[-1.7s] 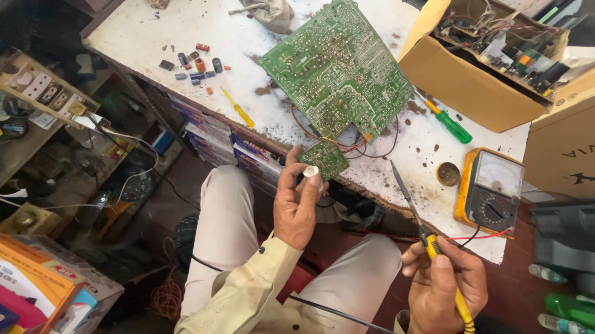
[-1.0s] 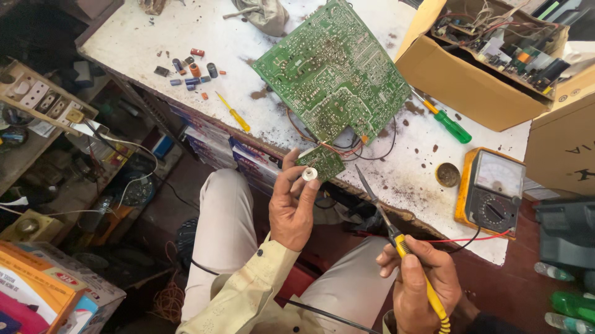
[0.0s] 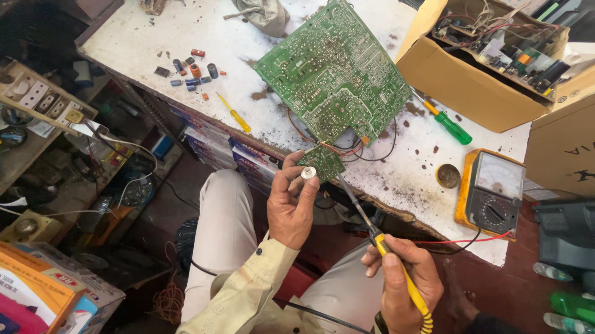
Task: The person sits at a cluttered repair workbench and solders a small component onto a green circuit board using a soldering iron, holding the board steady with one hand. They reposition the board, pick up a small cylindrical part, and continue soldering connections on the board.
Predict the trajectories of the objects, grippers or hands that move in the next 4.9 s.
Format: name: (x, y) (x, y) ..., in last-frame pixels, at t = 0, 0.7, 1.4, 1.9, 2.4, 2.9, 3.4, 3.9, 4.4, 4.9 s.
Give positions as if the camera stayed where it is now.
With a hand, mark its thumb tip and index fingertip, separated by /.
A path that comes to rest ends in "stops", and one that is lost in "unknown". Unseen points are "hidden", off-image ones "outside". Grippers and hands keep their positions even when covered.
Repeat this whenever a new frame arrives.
yellow-handled soldering iron: (382, 244) (359, 226) (356, 221) (359, 218) (357, 218) stops
right hand: (391, 258)/(390, 240) (366, 238)/(364, 223) (362, 231)/(360, 215) (365, 227)/(363, 213) (362, 228)/(361, 214) (363, 228)/(361, 215) (365, 229)/(363, 216) (364, 229)/(362, 216) stops

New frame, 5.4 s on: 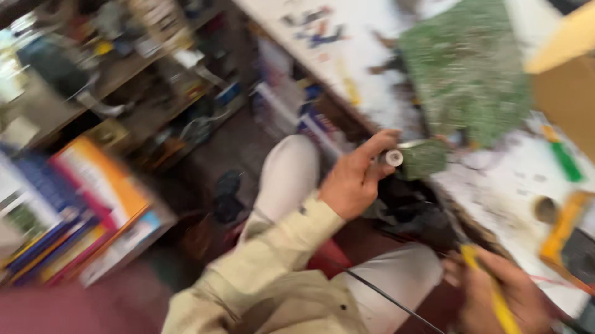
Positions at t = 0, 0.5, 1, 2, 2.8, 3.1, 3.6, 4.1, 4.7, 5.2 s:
yellow-handled soldering iron: (472, 258) (517, 263) (521, 288) (488, 262) (462, 236) (460, 229) (457, 226) (458, 236) (462, 242) (460, 240)
small white cylindrical spool: (393, 159) (228, 134) (411, 182) (418, 168) (418, 165) (418, 165) (418, 166) (419, 170) (413, 167) (409, 169)
left hand: (386, 164)/(389, 140) (231, 136)/(220, 130) (411, 191)/(410, 173) (423, 176)/(416, 161) (423, 175)/(415, 160) (423, 174)/(414, 158) (423, 175)/(415, 159) (424, 178)/(419, 166) (416, 177)/(412, 162) (412, 178)/(409, 163)
right hand: (477, 262)/(481, 249) (505, 268)/(507, 248) (533, 307)/(534, 293) (496, 278)/(500, 260) (468, 249)/(469, 234) (465, 242)/(466, 225) (461, 237)/(462, 223) (461, 248)/(465, 234) (467, 254)/(470, 240) (466, 253)/(468, 238)

